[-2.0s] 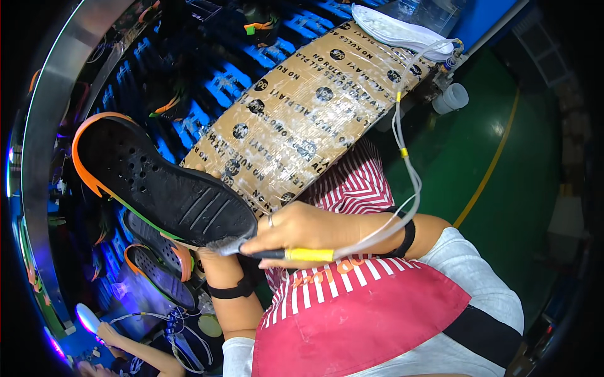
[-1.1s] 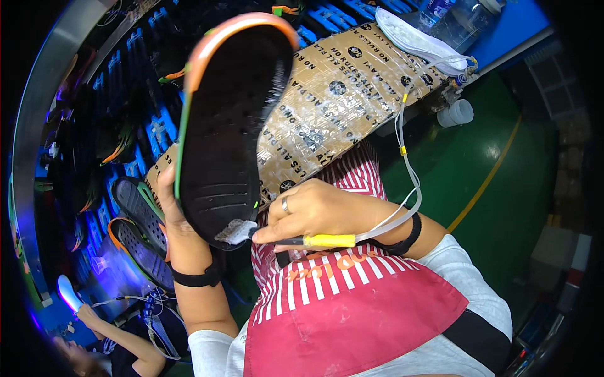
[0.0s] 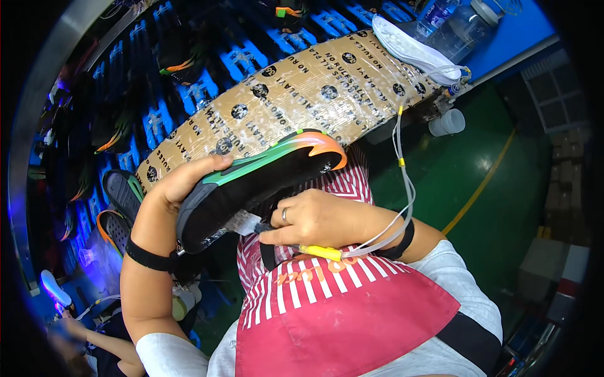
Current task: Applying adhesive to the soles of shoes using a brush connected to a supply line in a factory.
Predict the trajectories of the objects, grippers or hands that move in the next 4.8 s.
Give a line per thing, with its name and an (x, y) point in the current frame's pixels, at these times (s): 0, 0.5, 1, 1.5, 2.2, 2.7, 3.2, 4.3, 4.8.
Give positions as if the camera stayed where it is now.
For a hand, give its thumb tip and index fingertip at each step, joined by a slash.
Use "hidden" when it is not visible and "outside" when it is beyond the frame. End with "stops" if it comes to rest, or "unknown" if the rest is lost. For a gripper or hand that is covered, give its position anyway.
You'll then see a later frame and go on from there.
glue brush with yellow-taped handle and supply tube: (283, 238) (293, 238) (293, 227) (300, 229) (343, 148) (420, 147) (385, 125) (320, 124) (315, 122)
black sole with orange and green trim: (257, 187) (251, 189) (242, 179) (239, 169) (282, 147) (358, 64) (349, 64) stops
left hand: (227, 156)/(240, 168) (225, 158)/(240, 169) (208, 152)/(222, 161) (206, 153)/(225, 159) (234, 154)/(267, 148) (320, 59)/(336, 85) (292, 174)/(294, 160) (239, 208)/(242, 198) (232, 207)/(230, 193)
right hand: (290, 239)/(271, 238) (299, 238)/(278, 234) (295, 230)/(279, 225) (301, 232)/(282, 230) (332, 158)/(330, 137) (412, 156)/(413, 133) (397, 126)/(385, 113) (337, 119)/(323, 118) (330, 116)/(316, 114)

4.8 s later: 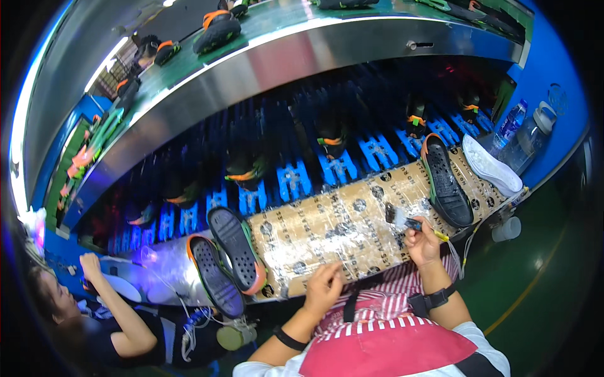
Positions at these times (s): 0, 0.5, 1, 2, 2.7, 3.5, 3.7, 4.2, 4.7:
glue brush with yellow-taped handle and supply tube: (415, 224) (414, 224) (413, 226) (429, 227) (367, 269) (366, 286) (374, 291) (364, 299) (379, 299)
black sole with orange and green trim: (236, 250) (236, 250) (234, 248) (333, 250) (350, 247) (332, 236) (322, 232) (310, 225) (285, 221)
left hand: (338, 274)/(340, 263) (294, 290)/(285, 276) (236, 281)/(251, 278) (317, 275)/(352, 262) (338, 268)/(360, 259) (320, 262)/(348, 258) (314, 262)/(342, 254) (310, 252)/(337, 238) (288, 253)/(321, 231)
right hand: (427, 222)/(417, 218) (426, 223)/(416, 218) (425, 224)/(413, 220) (433, 229)/(424, 219) (363, 262)/(368, 247) (362, 284)/(361, 270) (364, 291)/(366, 276) (356, 302)/(354, 290) (366, 310)/(358, 296)

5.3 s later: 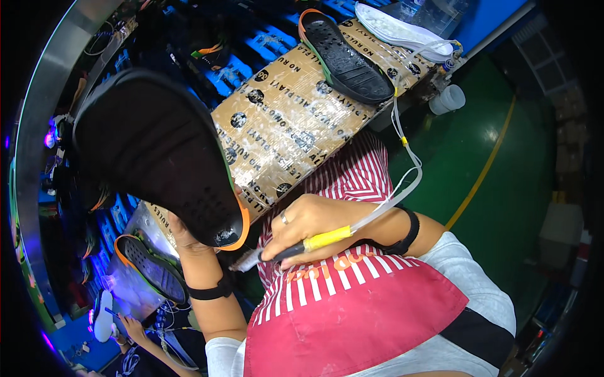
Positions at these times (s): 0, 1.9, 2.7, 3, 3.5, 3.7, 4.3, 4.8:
glue brush with yellow-taped handle and supply tube: (291, 250) (316, 165) (245, 161) (256, 153) (257, 161) (244, 201) (247, 208) (252, 237)
black sole with orange and green trim: (170, 160) (206, 195) hidden hidden hidden hidden hidden hidden
left hand: (166, 214)/(211, 175) (186, 211)/(205, 179) unknown
right hand: (291, 268)/(269, 261) (308, 181)/(297, 158) (235, 158)/(240, 141) (239, 162)/(241, 142) (239, 167)/(239, 145) (230, 207)/(225, 187) (235, 219)/(230, 200) (246, 248)/(233, 232)

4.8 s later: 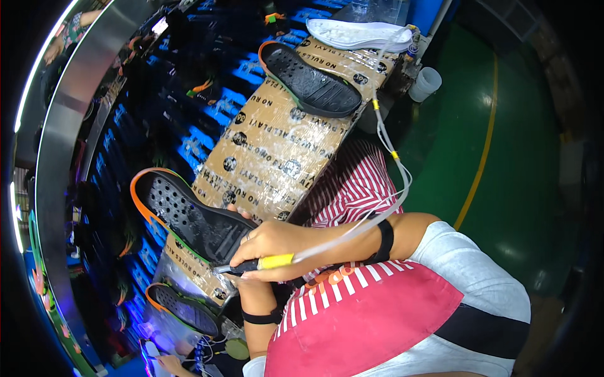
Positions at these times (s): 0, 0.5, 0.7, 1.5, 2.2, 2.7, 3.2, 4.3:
glue brush with yellow-taped handle and supply tube: (251, 266) (265, 255) (274, 270) (289, 267) (293, 266) (301, 271) (291, 183) (243, 169)
black sole with orange and green trim: hidden (179, 233) (176, 234) (224, 199) (264, 216) (257, 226) (251, 231) (264, 231)
right hand: (248, 276)/(234, 264) (261, 279)/(243, 266) (270, 287)/(249, 277) (290, 273)/(273, 273) (299, 270)/(279, 273) (298, 272)/(279, 271) (276, 197)/(271, 182) (234, 182)/(229, 147)

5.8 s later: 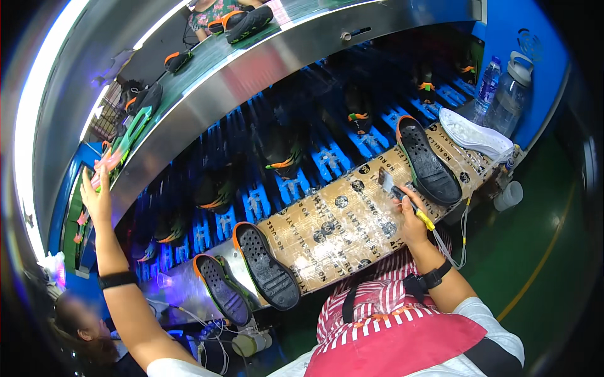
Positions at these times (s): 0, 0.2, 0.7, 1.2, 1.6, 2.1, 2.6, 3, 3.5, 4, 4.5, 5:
glue brush with yellow-taped handle and supply tube: (405, 199) (404, 199) (409, 198) (409, 200) (409, 201) (414, 222) (352, 262) (349, 266) (337, 294) (351, 294) (352, 300) (361, 298)
black sole with orange and green trim: (123, 146) (116, 152) (128, 126) (155, 183) (214, 203) (319, 240) (338, 243) (328, 242) (304, 234) (281, 229) (261, 225) (273, 210)
left hand: (106, 170)/(92, 164) (96, 190)/(84, 173) (127, 142)/(112, 133) (126, 237)/(132, 199) (203, 249)/(240, 200) (306, 256)/(346, 245) (328, 266)/(352, 255) (320, 271)/(344, 251) (304, 270)/(336, 257) (286, 257)/(318, 235) (263, 256)/(292, 228) (263, 255)/(297, 235)

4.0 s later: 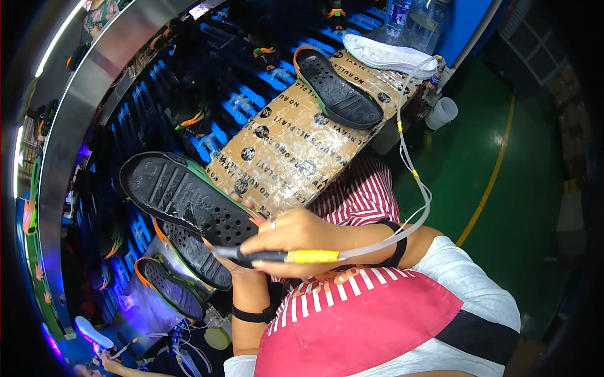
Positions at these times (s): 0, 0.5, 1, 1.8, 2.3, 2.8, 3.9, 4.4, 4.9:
glue brush with yellow-taped handle and supply tube: (274, 255) (278, 262) (287, 258) (298, 263) (307, 259) (313, 210) (283, 177) (257, 191) (262, 187)
black sole with orange and green trim: (192, 204) (168, 207) (176, 186) (273, 183) (255, 182) (241, 182) (247, 214) hidden hidden
left hand: (204, 232)/(229, 197) (179, 240)/(197, 200) (177, 239)/(208, 205) (224, 210)/(244, 195) unknown
right hand: (263, 268)/(250, 254) (272, 278)/(251, 265) (278, 274)/(259, 260) (291, 276)/(272, 266) (302, 275)/(283, 268) (307, 229)/(290, 211) (266, 182)/(263, 162) (241, 198)/(238, 182) (245, 193)/(242, 174)

